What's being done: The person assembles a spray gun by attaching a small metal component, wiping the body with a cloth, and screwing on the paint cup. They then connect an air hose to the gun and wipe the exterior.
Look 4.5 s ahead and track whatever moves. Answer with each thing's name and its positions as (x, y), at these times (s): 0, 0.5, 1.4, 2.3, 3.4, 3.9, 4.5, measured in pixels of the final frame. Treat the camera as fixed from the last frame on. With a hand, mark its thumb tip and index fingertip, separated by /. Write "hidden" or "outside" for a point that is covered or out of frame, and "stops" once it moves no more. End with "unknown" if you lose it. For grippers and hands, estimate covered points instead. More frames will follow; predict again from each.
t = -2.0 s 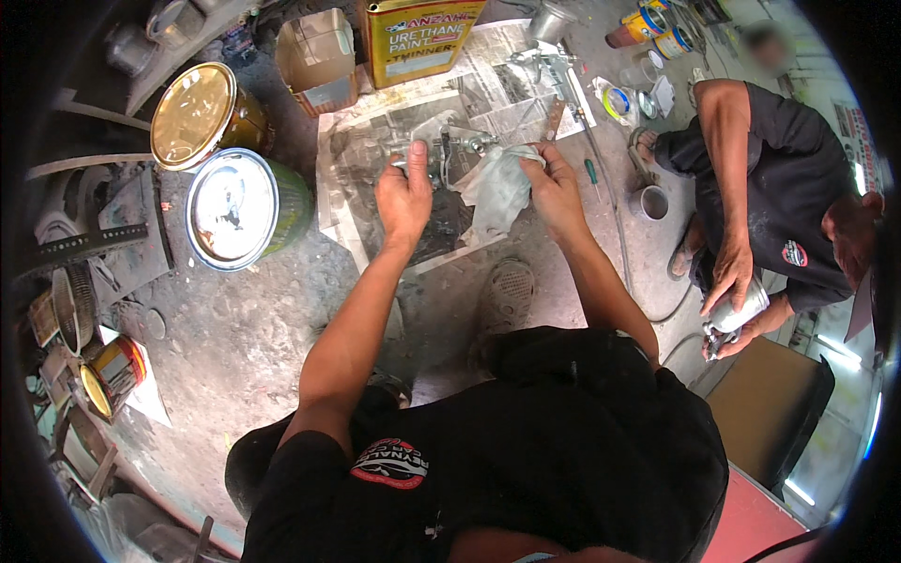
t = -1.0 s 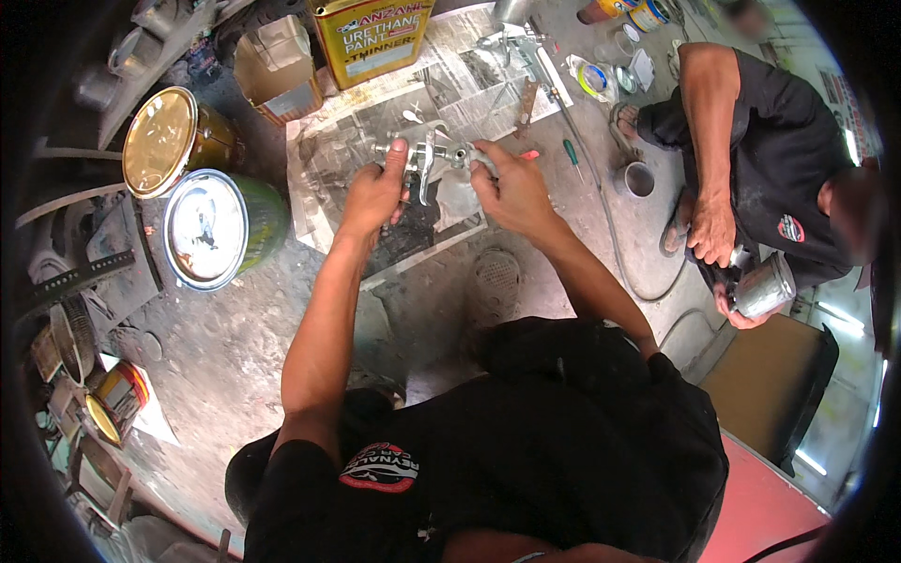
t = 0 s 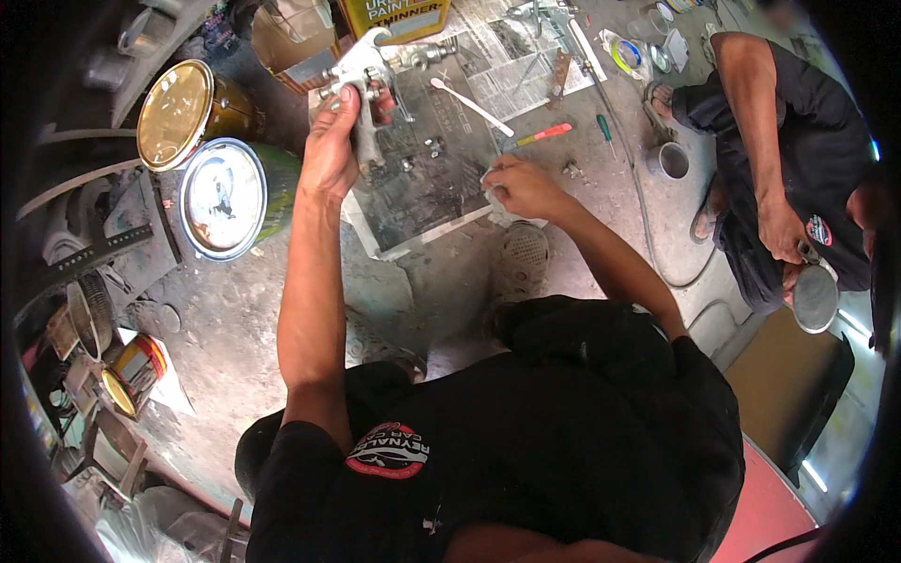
silver spray gun body: (369, 68) (374, 105) (439, 99) (450, 113) (449, 116) (448, 124) (464, 124)
small metal air cap: (434, 146) (469, 128) (536, 95) (515, 121) (525, 126) (542, 132) (562, 124)
left hand: (348, 89)/(376, 88) (352, 99)/(370, 111) (419, 89)/(428, 116) (453, 97)/(451, 120) (445, 111)/(426, 123) (450, 125)/(423, 129) (464, 130)/(433, 130)
right hand: (493, 188)/(492, 179) (453, 134)/(461, 121) (506, 118)/(512, 91) (517, 103)/(512, 127) (533, 96)/(510, 124) (517, 114)/(522, 156) (529, 121)/(500, 118)

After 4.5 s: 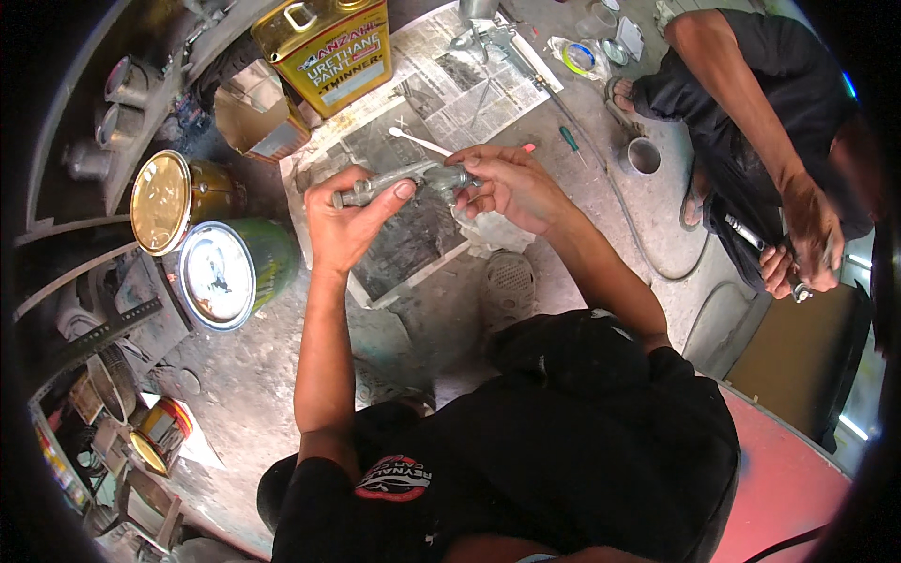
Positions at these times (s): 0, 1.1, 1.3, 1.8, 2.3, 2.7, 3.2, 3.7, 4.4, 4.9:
silver spray gun body: (408, 179) (472, 145) (484, 128) (440, 187) (449, 203) (448, 203) (460, 168) (332, 221) (334, 227) (355, 219)
left hand: (407, 186)/(382, 190) (471, 194)/(461, 159) (390, 144)/(407, 149) (374, 148)/(386, 183) (376, 152)/(391, 203) (393, 145)/(400, 190) (391, 158)/(405, 189) (342, 219)/(345, 217) (326, 215)/(332, 213) (358, 209)/(347, 189)
right hand: (470, 161)/(446, 162) (453, 191)/(462, 137) (469, 160)/(458, 143) (444, 209)/(439, 170) (462, 220)/(447, 181) (446, 224)/(452, 192) (471, 177)/(455, 203) (387, 262)/(368, 226) (380, 226)/(372, 220) (486, 112)/(486, 104)

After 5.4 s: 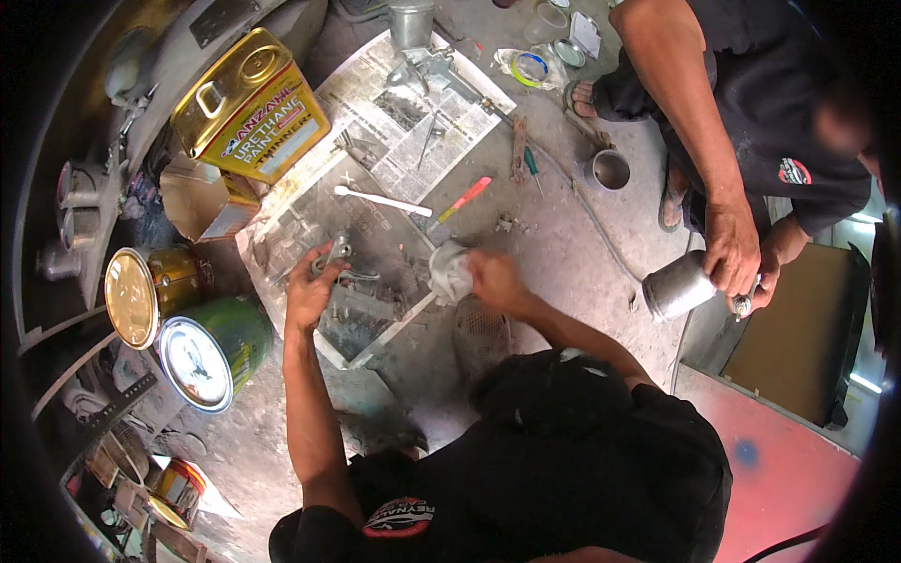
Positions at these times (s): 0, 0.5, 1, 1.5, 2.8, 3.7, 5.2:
silver spray gun body: (336, 263) (345, 242) (349, 265) (327, 232) (357, 300) (304, 279) (369, 261)
white wiping cloth: (450, 272) (396, 228) (382, 249) (335, 287) (388, 265) hidden (375, 362)
left hand: (339, 262)/(334, 249) (361, 257)/(342, 229) (368, 270)/(352, 246) (300, 246)/(328, 243) (337, 266)/(351, 264) (276, 267)/(294, 265) (303, 253)/(366, 241)
right hand: (467, 272)/(464, 264) (418, 199)/(393, 200) (367, 237)/(372, 233) (359, 314)/(339, 255) (362, 287)/(389, 275) (446, 166)/(454, 155) (410, 281)/(397, 239)

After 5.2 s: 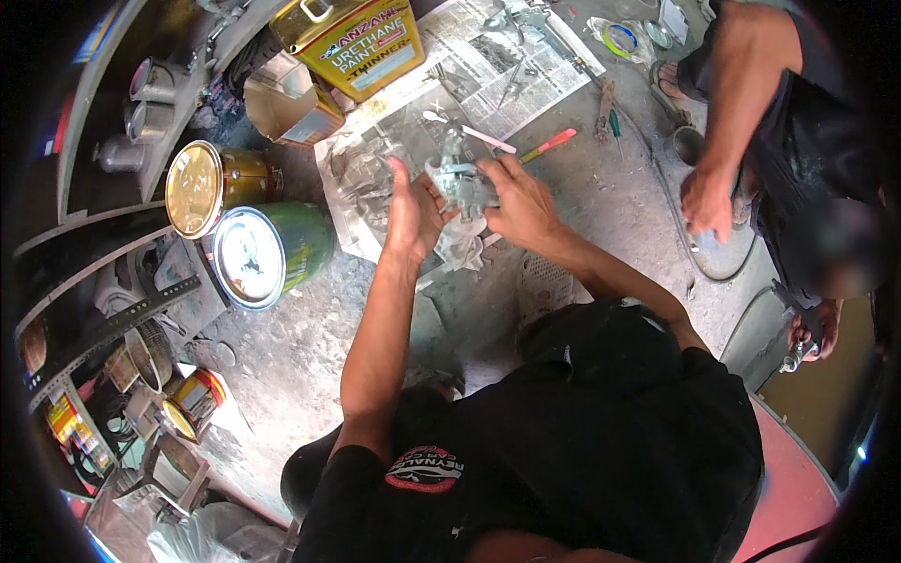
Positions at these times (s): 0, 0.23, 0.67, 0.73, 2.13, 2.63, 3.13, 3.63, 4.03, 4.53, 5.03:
silver spray gun body: (452, 180) (441, 195) (397, 211) (397, 217) (433, 211) (458, 164) (438, 168) (464, 174) (430, 151) (449, 154) (466, 165)
metal paint cup with lid: (528, 120) (528, 120) (528, 120) (528, 120) (520, 216) (598, 233) (533, 237) (578, 239) (510, 192) (503, 211) (538, 238)
left hand: (389, 158)/(450, 163) (393, 161)/(455, 159) (377, 173)/(407, 172) (373, 172)/(408, 172) (425, 174)/(457, 162) (473, 184)/(476, 156) (464, 184)/(456, 158) (479, 189)/(478, 172) (406, 155)/(448, 142) (438, 166)/(453, 143) (456, 182)/(465, 149)
right hand: (489, 207)/(483, 163) (478, 224)/(467, 180) (550, 166)/(550, 153) (552, 153)/(551, 137) (516, 145)/(495, 155) (586, 147)/(554, 150) (517, 164)/(502, 158) (543, 154)/(519, 153) (507, 153)/(502, 136) (494, 166)/(489, 150) (508, 157)/(499, 155)

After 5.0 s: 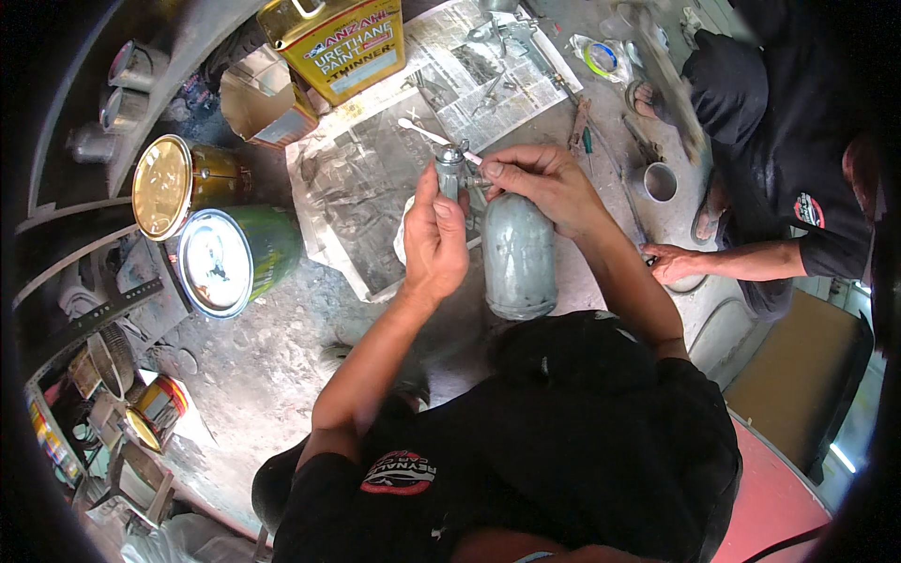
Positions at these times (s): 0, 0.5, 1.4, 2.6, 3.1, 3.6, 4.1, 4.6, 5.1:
silver spray gun body: (450, 179) (462, 186) (447, 131) (472, 144) (478, 147) (465, 153) (437, 156) (453, 158) (464, 162)
metal paint cup with lid: (518, 255) (523, 264) (537, 261) (557, 264) (557, 271) (551, 268) (535, 270) (537, 263) (544, 260)
left hand: (443, 196)/(448, 161) (467, 206)/(441, 158) (418, 155)/(450, 113) (464, 174)/(455, 108) (480, 177)/(458, 111) (469, 179)/(450, 130) (436, 182)/(418, 133) (462, 179)/(444, 129) (469, 186)/(443, 135)
right hand: (491, 173)/(481, 169) (497, 170)/(489, 171) (510, 162)/(497, 134) (511, 129)/(508, 152) (524, 148)/(519, 163) (506, 157)/(504, 170) (478, 159)/(480, 171) (492, 158)/(486, 161) (473, 145)/(478, 173)

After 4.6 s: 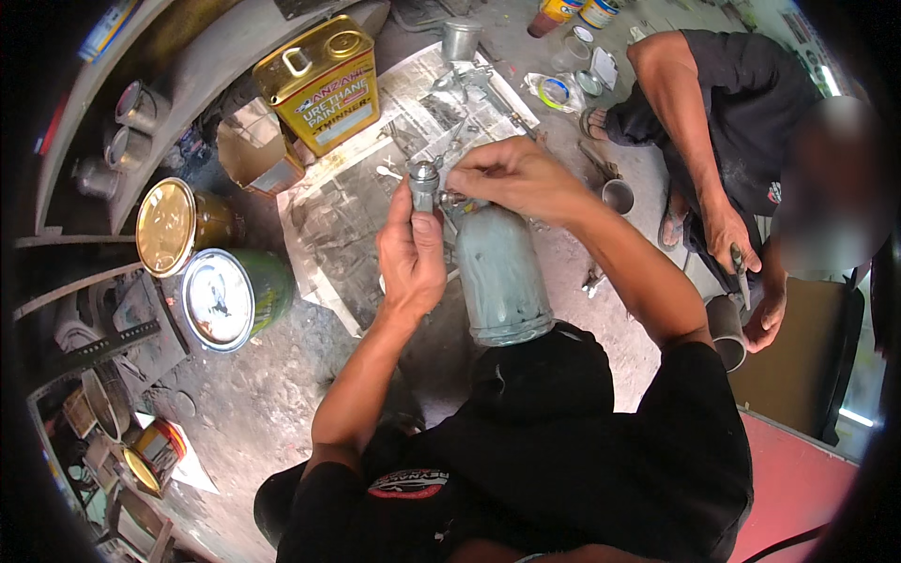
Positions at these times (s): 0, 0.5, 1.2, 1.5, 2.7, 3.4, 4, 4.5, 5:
silver spray gun body: (424, 193) (433, 196) (426, 195) (432, 194) (425, 196) (440, 202) (418, 242) (445, 230) (416, 255)
metal paint cup with lid: (503, 274) (510, 273) (502, 271) (507, 271) (503, 271) (514, 273) (425, 179) (426, 148) (368, 173)
left hand: (432, 208)/(415, 171) (439, 215)/(414, 176) (436, 210)/(415, 172) (441, 211)/(418, 169) (429, 214)/(414, 174) (464, 211)/(437, 180) (393, 206)/(415, 197) (426, 199)/(371, 157) (414, 184)/(370, 163)
right hand: (455, 190)/(452, 194) (440, 181)/(447, 206) (447, 178)/(454, 198) (442, 180)/(451, 203) (457, 194)/(460, 198) (455, 184)/(461, 205) (426, 282)/(417, 218) (429, 241)/(431, 231) (403, 268)/(409, 259)

